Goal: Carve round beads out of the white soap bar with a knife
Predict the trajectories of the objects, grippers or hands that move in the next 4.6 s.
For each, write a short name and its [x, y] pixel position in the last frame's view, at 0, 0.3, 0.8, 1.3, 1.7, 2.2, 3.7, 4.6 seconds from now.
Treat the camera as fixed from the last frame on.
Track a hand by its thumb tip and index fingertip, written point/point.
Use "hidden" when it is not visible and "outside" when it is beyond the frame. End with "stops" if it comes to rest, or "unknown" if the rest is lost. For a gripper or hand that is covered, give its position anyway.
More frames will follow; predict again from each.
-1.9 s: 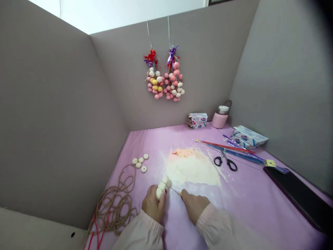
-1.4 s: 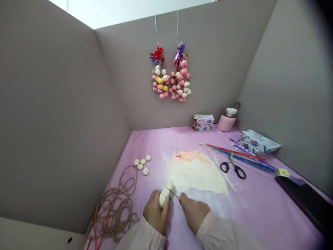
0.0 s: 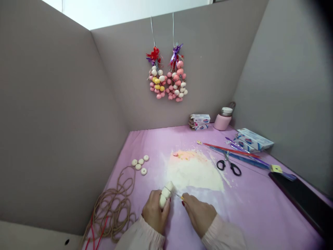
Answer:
white soap bar: [166, 194] [165, 192] [161, 194] [161, 194] [161, 194] [161, 194] [142, 191] [149, 205]
yellow utility knife: [182, 199] [186, 196] [191, 218] [216, 234] [218, 234] [235, 226] outside outside
left hand: [167, 198]/[165, 195] [164, 197]/[162, 193] [184, 204]/[190, 198] [203, 230]/[206, 218] [217, 243]/[212, 233] [188, 207]/[193, 203] [141, 193]/[144, 191] [149, 207]/[147, 196]
right hand: [186, 203]/[184, 203] [191, 198]/[183, 193] [186, 207]/[179, 206] [212, 200]/[213, 221] [213, 201]/[220, 228] [233, 188]/[239, 208] [168, 219]/[162, 219] [226, 228]/[221, 240]

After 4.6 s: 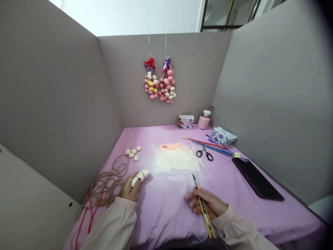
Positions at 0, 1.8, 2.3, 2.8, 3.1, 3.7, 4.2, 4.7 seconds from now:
white soap bar: [140, 178] [167, 179] [168, 181] [168, 181] [168, 180] [166, 178] stops
yellow utility knife: [204, 208] [186, 181] [193, 167] [209, 192] [201, 192] [185, 189] [185, 191] [186, 188]
left hand: [140, 179]/[139, 173] [166, 183]/[161, 177] [167, 188]/[164, 175] unknown
right hand: [195, 186]/[190, 194] [180, 168]/[171, 163] [193, 164]/[183, 157] [191, 182]/[180, 181] [186, 185]/[183, 187] [177, 186]/[174, 189] [177, 186]/[178, 192] [177, 183]/[176, 188]

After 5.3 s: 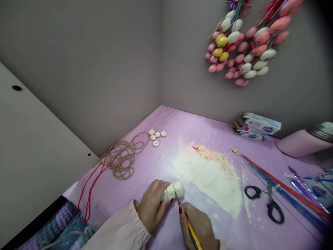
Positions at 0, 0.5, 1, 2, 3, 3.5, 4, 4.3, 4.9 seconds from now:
yellow utility knife: [191, 231] [194, 229] [194, 231] [194, 236] [191, 224] [190, 234] [199, 237] [197, 229] [193, 228]

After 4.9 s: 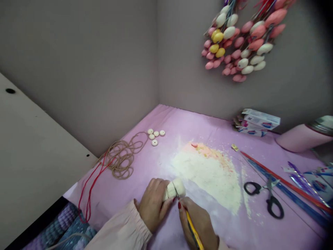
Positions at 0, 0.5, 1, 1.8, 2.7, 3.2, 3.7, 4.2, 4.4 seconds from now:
yellow utility knife: [191, 225] [193, 232] [197, 230] [191, 227] [189, 242] [189, 242] [194, 234] [187, 228] [187, 229]
left hand: [173, 197]/[173, 186] [173, 196]/[173, 186] [173, 197]/[174, 187] [173, 197]/[175, 186] [174, 200]/[175, 192] [173, 198]/[174, 191] stops
right hand: [182, 208]/[179, 209] [183, 213]/[179, 215] [188, 216]/[184, 215] [181, 207]/[177, 209] [181, 219]/[178, 223] [181, 220]/[180, 226] [185, 218]/[181, 214] [180, 210]/[175, 208] [179, 210]/[175, 209]

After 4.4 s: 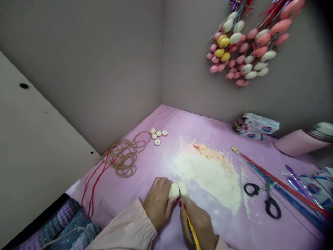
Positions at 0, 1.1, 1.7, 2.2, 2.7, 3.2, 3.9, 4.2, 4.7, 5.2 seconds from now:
yellow utility knife: [191, 226] [192, 243] [197, 240] [195, 232] [193, 235] [198, 242] [194, 230] [192, 230] [195, 238] [197, 236]
right hand: [183, 208]/[179, 207] [185, 219]/[180, 219] [188, 222]/[185, 223] [186, 215]/[182, 211] [184, 216]/[181, 217] [186, 217]/[185, 221] [185, 211]/[181, 206] [183, 210]/[180, 208] [184, 215]/[182, 218] [187, 217]/[183, 212]

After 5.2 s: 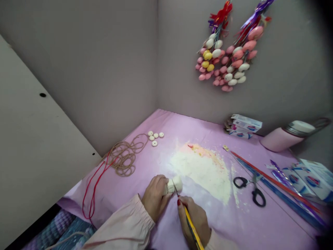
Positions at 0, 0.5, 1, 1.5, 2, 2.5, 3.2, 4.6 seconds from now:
white soap bar: [173, 185] [172, 184] [171, 184] [173, 187] [173, 186] [165, 186] [171, 185] [169, 185]
yellow utility knife: [190, 222] [186, 218] [188, 223] [190, 221] [186, 219] [199, 216] [216, 213] [216, 202]
small white soap piece: hidden hidden hidden hidden hidden [180, 173] [180, 173] [164, 157]
left hand: [170, 193]/[171, 183] [169, 190]/[171, 181] [170, 191]/[171, 181] [171, 194]/[172, 184] [173, 193]/[174, 186] [168, 190]/[169, 180] [177, 187]/[176, 179] [167, 157]/[167, 154]
right hand: [181, 206]/[178, 202] [178, 202]/[175, 202] [179, 206]/[177, 208] [181, 206]/[177, 201] [179, 198]/[175, 198] unknown

